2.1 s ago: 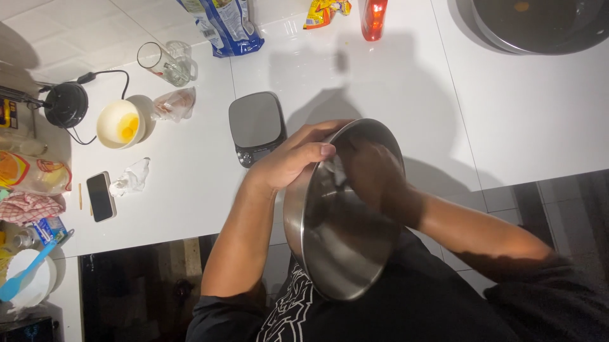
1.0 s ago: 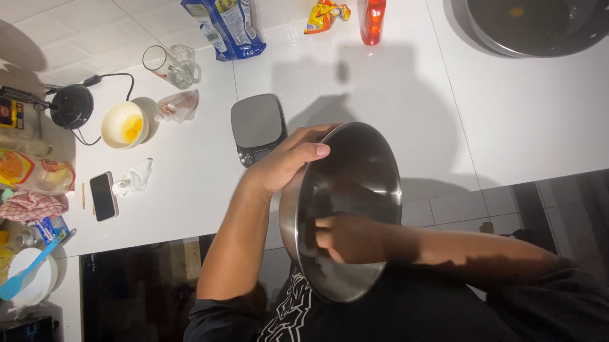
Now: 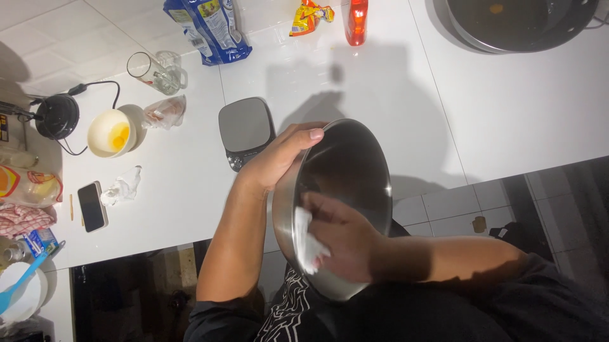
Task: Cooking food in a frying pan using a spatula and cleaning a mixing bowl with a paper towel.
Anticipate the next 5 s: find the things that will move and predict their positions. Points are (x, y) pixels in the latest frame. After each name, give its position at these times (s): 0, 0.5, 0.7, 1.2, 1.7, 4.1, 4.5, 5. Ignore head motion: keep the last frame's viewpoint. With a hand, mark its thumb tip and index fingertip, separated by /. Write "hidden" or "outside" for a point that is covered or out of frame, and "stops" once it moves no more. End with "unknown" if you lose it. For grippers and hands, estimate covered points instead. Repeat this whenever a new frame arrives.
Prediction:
stainless steel mixing bowl: (333, 207) (325, 208) (297, 209) (331, 124) (341, 114) (113, 218) stops
crumpled white paper towel: (307, 239) (385, 147) (497, 142) (574, 151) (602, 122) hidden hidden hidden
left hand: (325, 131)/(354, 141) (300, 151)/(321, 118) (239, 180)/(262, 149) (298, 165)/(286, 130) (327, 158)/(306, 130) outside outside outside
right hand: (298, 227)/(306, 226) (382, 149)/(378, 143) (497, 141)/(502, 129) (578, 151)/(590, 139) (608, 130)/outside (37, 281)/outside outside outside

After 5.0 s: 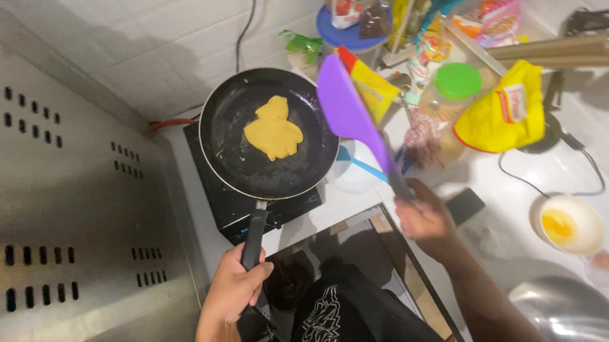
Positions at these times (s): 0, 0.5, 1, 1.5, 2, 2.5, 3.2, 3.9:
black frying pan: (269, 134) outside outside outside outside (595, 239) outside (395, 162)
purple spatula: (364, 128) outside outside outside outside outside outside outside
left hand: (270, 263)/(259, 266) outside outside outside outside (437, 337)/(432, 331) outside/(488, 341) (333, 275)/(326, 290)
right hand: (397, 201)/(396, 191) outside outside outside outside outside outside outside

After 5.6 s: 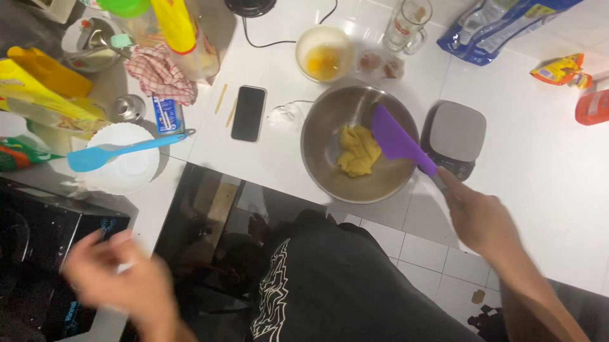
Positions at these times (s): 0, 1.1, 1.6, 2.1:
stainless steel mixing bowl: (360, 144) (350, 145) (343, 136) (343, 137)
purple spatula: (407, 145) (369, 145) (373, 136) (380, 164)
left hand: (122, 245)/(97, 241) (293, 129)/(299, 105) (300, 118)/(299, 103) (299, 151)/(278, 136)
right hand: (450, 203)/(436, 174) (422, 167)/(403, 152) (431, 163)/(407, 148) (436, 165)/(410, 153)

